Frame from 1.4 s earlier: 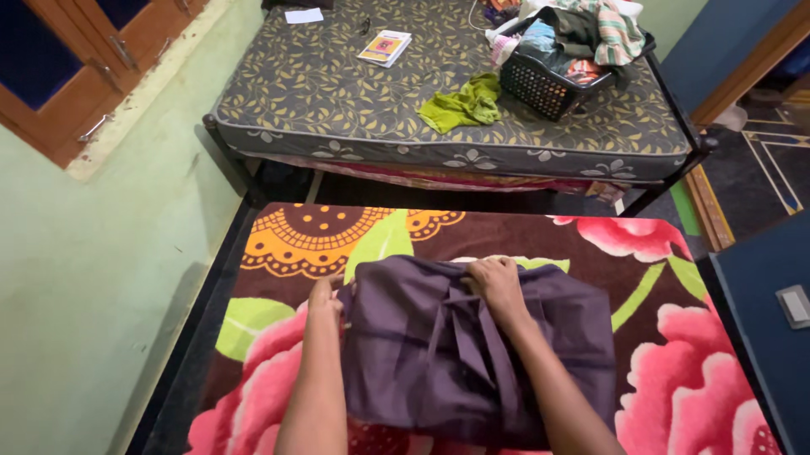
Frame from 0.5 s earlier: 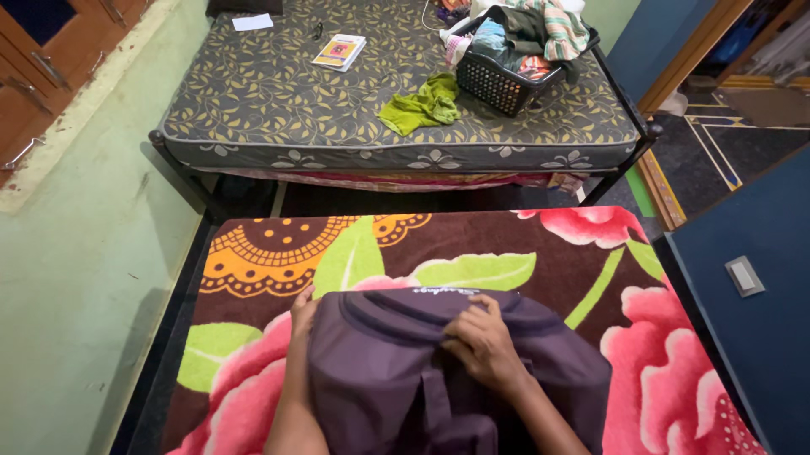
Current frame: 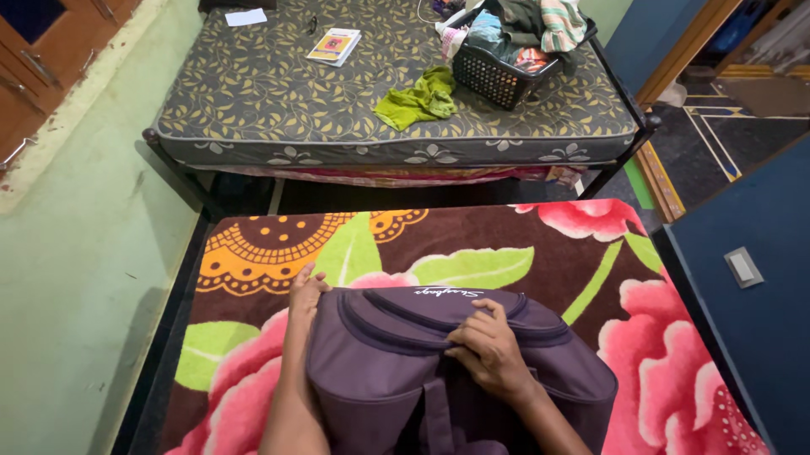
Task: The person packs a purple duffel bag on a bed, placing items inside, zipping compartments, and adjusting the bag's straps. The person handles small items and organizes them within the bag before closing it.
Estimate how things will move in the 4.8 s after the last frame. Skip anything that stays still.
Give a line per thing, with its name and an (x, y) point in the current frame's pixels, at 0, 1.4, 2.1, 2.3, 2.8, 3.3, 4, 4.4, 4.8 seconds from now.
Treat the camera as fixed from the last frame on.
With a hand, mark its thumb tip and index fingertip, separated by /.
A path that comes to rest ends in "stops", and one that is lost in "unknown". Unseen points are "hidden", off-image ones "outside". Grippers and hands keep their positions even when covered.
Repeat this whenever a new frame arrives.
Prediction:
purple duffel bag: (456, 377) (435, 323) (456, 316) (464, 307) (463, 312) (472, 341) (485, 335) (494, 345) (498, 356)
left hand: (328, 284)/(315, 261) (326, 366)/(334, 352) (312, 361)/(306, 349) (302, 350)/(305, 337) (350, 386)/(360, 387) (339, 271)/(384, 246) (378, 294)/(374, 263) (429, 290)/(419, 283) (400, 312)/(382, 328)
right hand: (447, 353)/(452, 343) (456, 316)/(435, 305) (366, 352)/(376, 351) (387, 313)/(396, 311) (387, 297)/(398, 291) (472, 346)/(473, 365) (787, 257)/(729, 239) (682, 242)/(699, 193) (659, 269)/(646, 274)

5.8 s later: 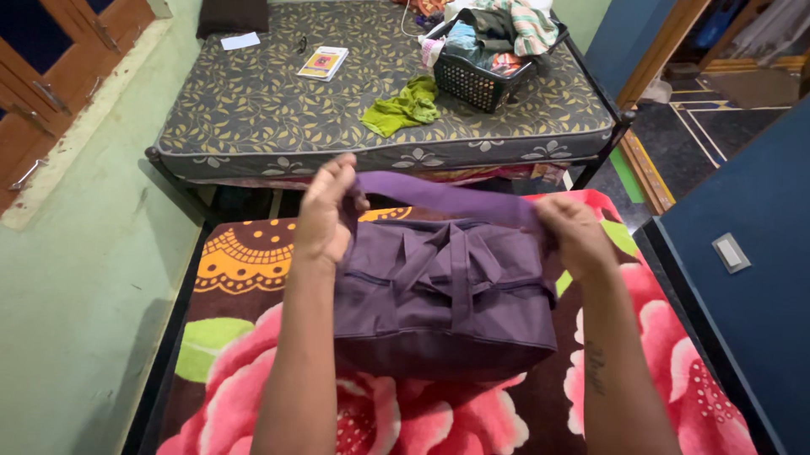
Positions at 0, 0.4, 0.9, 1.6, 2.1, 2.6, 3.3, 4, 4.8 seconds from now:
purple duffel bag: (443, 298) (429, 294) (429, 298) (420, 300) (420, 302) (420, 304) (424, 304) (452, 307) (452, 292)
left hand: (349, 168)/(352, 161) (421, 279)/(400, 269) (403, 249)/(392, 241) (396, 278)/(397, 259) (404, 277)/(394, 271) (401, 280)/(399, 269) (361, 234)/(358, 213) (335, 218)/(348, 198) (420, 313)/(423, 304)
right hand: (537, 209)/(530, 213) (467, 275)/(479, 238) (480, 314)/(467, 255) (454, 220)/(447, 214) (456, 271)/(434, 239) (444, 291)/(437, 230) (494, 277)/(481, 255) (534, 209)/(516, 181) (410, 280)/(381, 259)

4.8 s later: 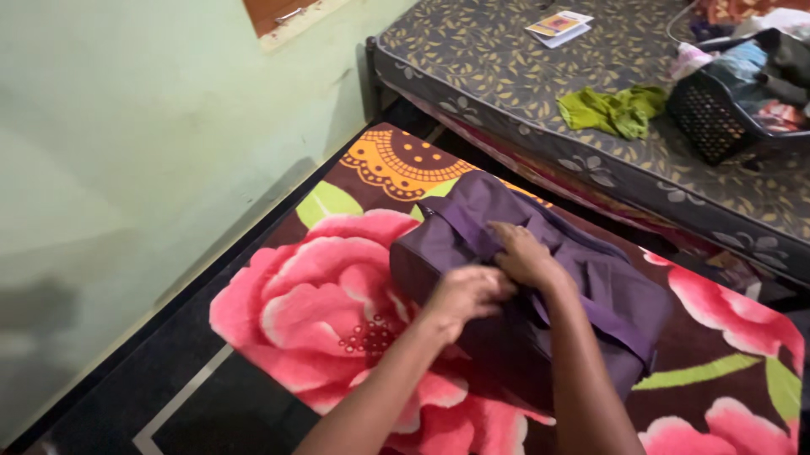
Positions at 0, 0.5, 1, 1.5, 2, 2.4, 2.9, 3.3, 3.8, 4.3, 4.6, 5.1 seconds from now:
left hand: (490, 286)/(498, 280) (396, 257)/(401, 235) (398, 256)/(403, 241) (413, 221)/(415, 220) (409, 207)/(413, 207) (409, 205)/(414, 202) (442, 197)/(461, 181) (504, 212)/(529, 192) (495, 140)/(515, 119) (545, 223)/(572, 191) (538, 306)/(544, 255) (542, 311)/(536, 272)
right hand: (501, 256)/(489, 223) (511, 200)/(533, 180) (500, 217)/(511, 202) (498, 218)/(507, 210) (497, 218)/(507, 212) (497, 220)/(507, 209) (523, 218)/(524, 194) (551, 312)/(559, 282) (722, 305)/(717, 278) (788, 271)/(747, 267) (709, 237)/(691, 229) (543, 229)/(536, 208)

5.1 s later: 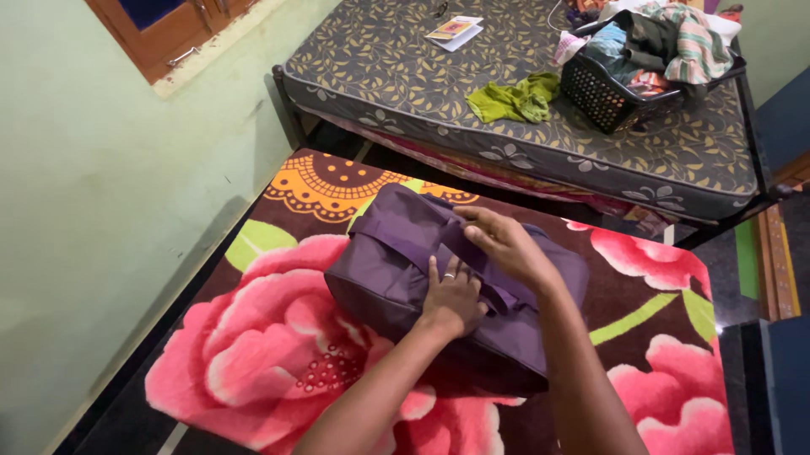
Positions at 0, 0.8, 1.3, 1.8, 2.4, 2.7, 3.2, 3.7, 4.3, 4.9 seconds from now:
left hand: (486, 306)/(474, 270) (469, 264)/(458, 265) (422, 280)/(409, 264) (424, 256)/(424, 238) (379, 287)/(376, 275) (384, 258)/(378, 257) (378, 271)/(372, 267) (418, 301)/(410, 305) (447, 289)/(454, 320) (427, 306)/(434, 343)
right hand: (464, 231)/(455, 212) (501, 292)/(496, 255) (501, 298)/(496, 268) (499, 281)/(507, 246) (489, 341)/(497, 330) (503, 307)/(511, 306) (574, 333)/(572, 323) (572, 254)/(582, 239) (520, 235)/(523, 221) (521, 258)/(525, 257)

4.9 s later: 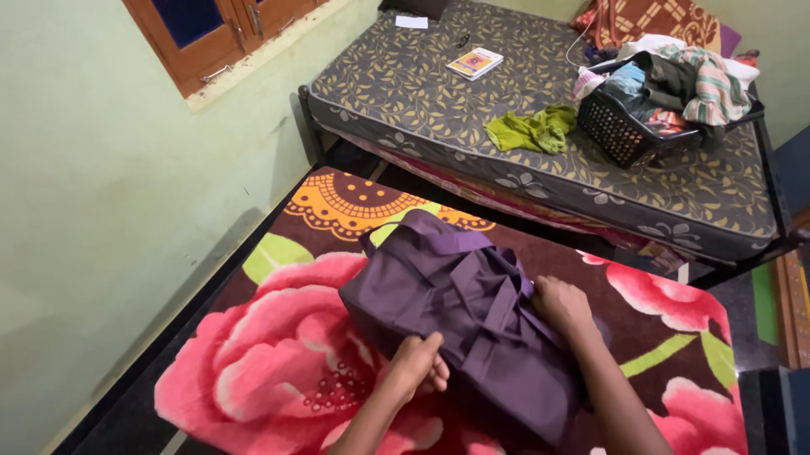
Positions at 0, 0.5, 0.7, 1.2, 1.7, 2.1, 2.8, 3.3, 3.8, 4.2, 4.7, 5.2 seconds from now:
purple duffel bag: (475, 326) (469, 331) (479, 335) (436, 321) (418, 327) (417, 337) (436, 327) (436, 329) (431, 332) (429, 296) (407, 287) (417, 289)
left hand: (439, 333)/(443, 371) (433, 330)/(436, 354) (414, 302)/(413, 325) (405, 256)/(395, 258) (447, 289)/(445, 288) (425, 287)/(388, 247) (368, 379)/(338, 372) (397, 411)/(362, 410) (382, 390)/(367, 407) (331, 294)/(318, 311) (323, 285)/(312, 274) (396, 350)/(397, 340)
right hand: (535, 291)/(539, 290) (528, 296)/(536, 294) (544, 305)/(548, 302) (468, 369)/(464, 359) (526, 295)/(540, 281) (476, 297)/(466, 286) (516, 248)/(540, 227) (493, 250)/(509, 241) (493, 249)/(507, 240) (526, 244)/(539, 246) (512, 279)/(523, 272) (424, 365)/(421, 355)

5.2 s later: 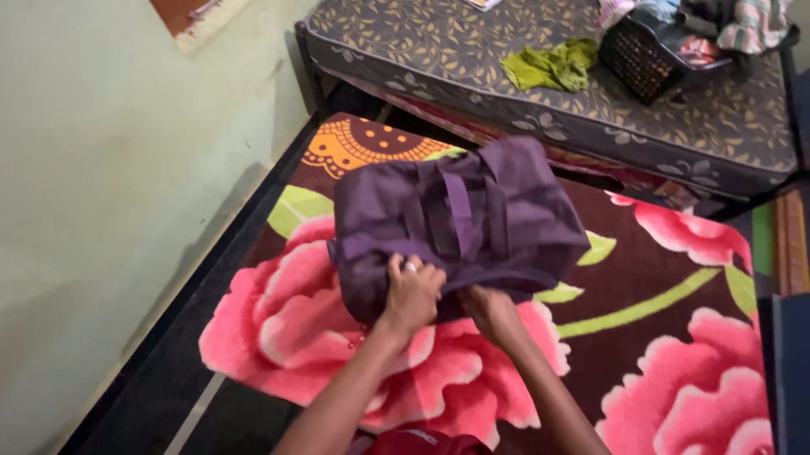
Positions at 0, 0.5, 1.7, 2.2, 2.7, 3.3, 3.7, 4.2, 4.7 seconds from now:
left hand: (439, 291)/(441, 282) (444, 264)/(442, 251) (439, 279)/(436, 264) (445, 291)/(445, 280) (461, 321)/(468, 330) (472, 312)/(481, 319) (477, 312)/(484, 319) (467, 323)/(470, 328) (485, 315)/(477, 320)
right hand: (466, 305)/(461, 295) (421, 346)/(419, 330) (493, 283)/(487, 291) (462, 334)/(458, 321) (478, 324)/(473, 315) (476, 340)/(473, 335) (484, 331)/(480, 325) (489, 321)/(487, 315) (492, 322)/(487, 315)

